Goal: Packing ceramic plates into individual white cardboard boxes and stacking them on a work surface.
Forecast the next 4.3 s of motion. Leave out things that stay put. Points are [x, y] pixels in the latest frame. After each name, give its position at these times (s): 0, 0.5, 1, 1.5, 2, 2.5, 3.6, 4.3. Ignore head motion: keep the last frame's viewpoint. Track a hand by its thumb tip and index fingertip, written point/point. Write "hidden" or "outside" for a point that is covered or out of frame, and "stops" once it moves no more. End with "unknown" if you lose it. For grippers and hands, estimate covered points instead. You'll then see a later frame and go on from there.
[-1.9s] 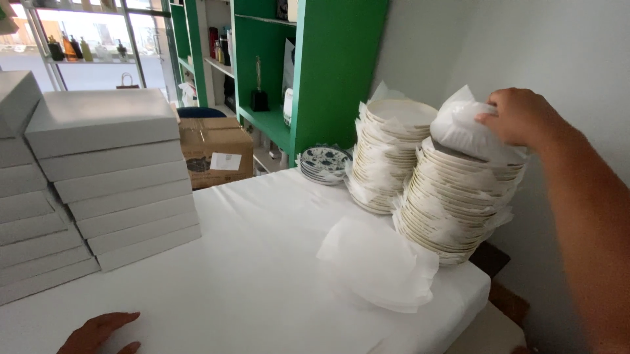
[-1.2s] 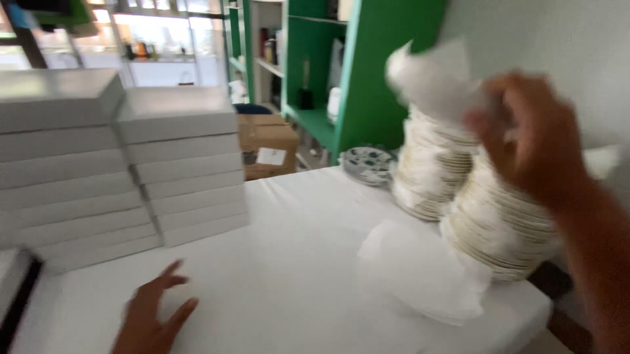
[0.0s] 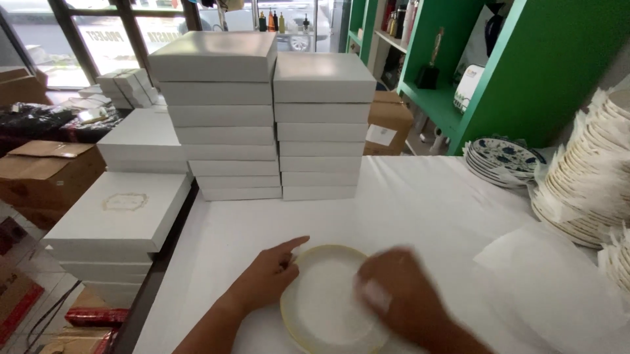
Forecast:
white gold-rimmed plate: [333, 298] [338, 300] [340, 304] [336, 311] [347, 312] [364, 301] [395, 225] [404, 238]
white gold-rimmed plate: hidden hidden hidden hidden [332, 317] [319, 327] [337, 329] [337, 329]
thin white liner sheet: hidden hidden hidden hidden hidden [315, 329] [344, 306] [344, 258]
left hand: [293, 265]/[307, 238] [298, 263]/[280, 275] [293, 272]/[284, 282] [295, 278]/[278, 287] [293, 268]/[282, 291] [296, 269]/[280, 291] [284, 259]/[289, 266] [286, 238]/[297, 244]
right hand: [360, 295]/[360, 284] [371, 272]/[392, 279] [366, 272]/[382, 281] [365, 294]/[392, 286] [385, 284]/[411, 289] [397, 255]/[375, 259] [440, 227]/[429, 226] [423, 229]/[458, 202]

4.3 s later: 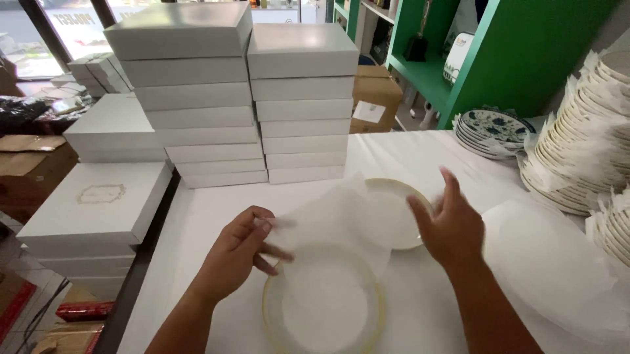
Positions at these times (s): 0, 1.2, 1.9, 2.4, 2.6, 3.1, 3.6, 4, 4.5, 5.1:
white gold-rimmed plate: [394, 213] [394, 213] [394, 213] [394, 213] [398, 206] [344, 276] [327, 304] [324, 311] [327, 313] [331, 313]
thin white liner sheet: [330, 241] [322, 310] [330, 313] [327, 311] [327, 311] [327, 311] hidden hidden hidden hidden
left hand: [267, 224]/[279, 230] [277, 351]/[274, 293] outside/[288, 261] [274, 291]/[248, 311] [264, 293]/[248, 312] [255, 293]/[241, 309] [259, 292]/[240, 308] [261, 288]/[242, 309] [274, 295]/[252, 316] [144, 248]/[129, 196]
right hand: [410, 207]/[446, 177] [374, 321]/[366, 285] [394, 234]/[397, 207] [438, 221]/[432, 216] [448, 219]/[437, 211] [402, 267]/[387, 252] [383, 285]/[364, 267] [378, 294]/[368, 266] [376, 293]/[360, 289] [412, 248]/[406, 270]

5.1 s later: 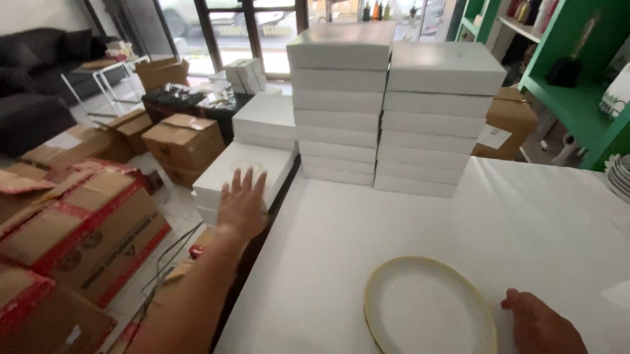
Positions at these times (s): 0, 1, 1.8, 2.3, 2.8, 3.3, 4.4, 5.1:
white cardboard box with gold emblem: [243, 175] [425, 148] [395, 227] [409, 243] [403, 243] [395, 241] [397, 219] [401, 218]
left hand: [265, 215]/[265, 172] [352, 189]/[326, 162] [382, 222]/[362, 196] [398, 249]/[379, 213] [420, 261]/[387, 218] [403, 254]/[387, 215] [360, 198]/[360, 214] [360, 189]/[345, 217]
right hand: [519, 287]/[505, 310] [459, 212]/[471, 188] [437, 245]/[458, 190] [431, 260]/[440, 232] [430, 260]/[434, 233] [442, 262]/[435, 238] [449, 226]/[485, 187] [483, 226]/[476, 207]

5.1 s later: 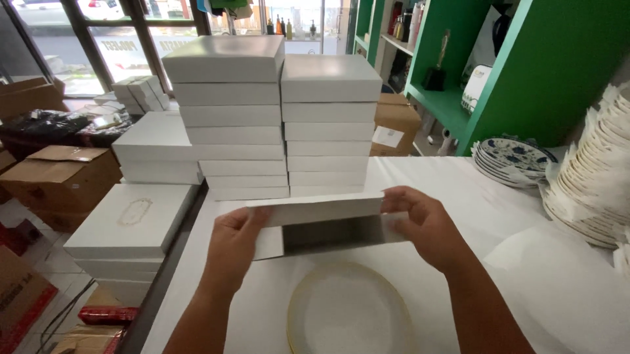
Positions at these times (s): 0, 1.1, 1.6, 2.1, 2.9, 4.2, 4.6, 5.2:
white gold-rimmed plate: [349, 315] [349, 315] [349, 315] [353, 324] [411, 327] [492, 337] hidden hidden
white cardboard box with gold emblem: [320, 224] [331, 228] [342, 218] [352, 219] [347, 229] [405, 277] [405, 296] [394, 290]
left hand: [267, 203]/[254, 237] [258, 244]/[285, 234] [295, 245]/[308, 216] [313, 253]/[317, 225] [319, 271]/[335, 249] [358, 289]/[353, 274] [345, 255]/[353, 245] [336, 270]/[349, 256]
right hand: [387, 219]/[380, 202] [396, 202]/[387, 204] [399, 325]/[428, 352] outside/[376, 347] outside/[469, 341] [486, 348]/[492, 333] outside/[466, 311] outside/[453, 307]

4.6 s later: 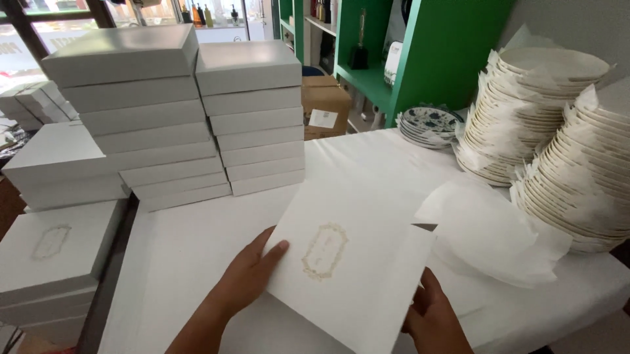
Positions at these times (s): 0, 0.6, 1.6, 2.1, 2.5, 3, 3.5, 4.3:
white gold-rimmed plate: hidden hidden [270, 205] [264, 215] [273, 217] hidden hidden hidden
white cardboard box with gold emblem: [345, 264] [334, 261] [279, 230] [273, 233] [276, 234] [277, 237] stops
left hand: [283, 239]/[293, 228] [279, 254]/[292, 239] [219, 256]/[214, 207] [228, 244]/[194, 206] [221, 245]/[223, 231] [214, 255]/[214, 226] [210, 240]/[224, 233] [244, 257]/[230, 236]
right hand: [394, 303]/[398, 264] [382, 315]/[385, 263] [296, 228]/[310, 214] [298, 239]/[321, 199] [311, 233]/[317, 196] [328, 224]/[341, 202] [339, 211]/[325, 202] [329, 219]/[321, 199]

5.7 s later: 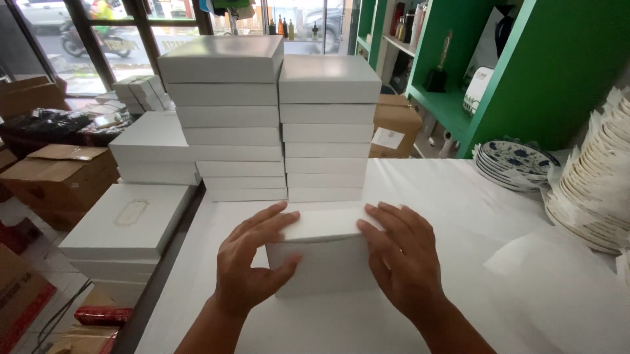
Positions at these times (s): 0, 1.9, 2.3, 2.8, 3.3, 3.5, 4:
white cardboard box with gold emblem: [323, 251] [359, 256] [368, 36] [326, 49] stops
left hand: [304, 251]/[284, 237] [322, 345]/[348, 324] [320, 261]/[323, 234] [317, 266]/[326, 235] [315, 266]/[322, 233] stops

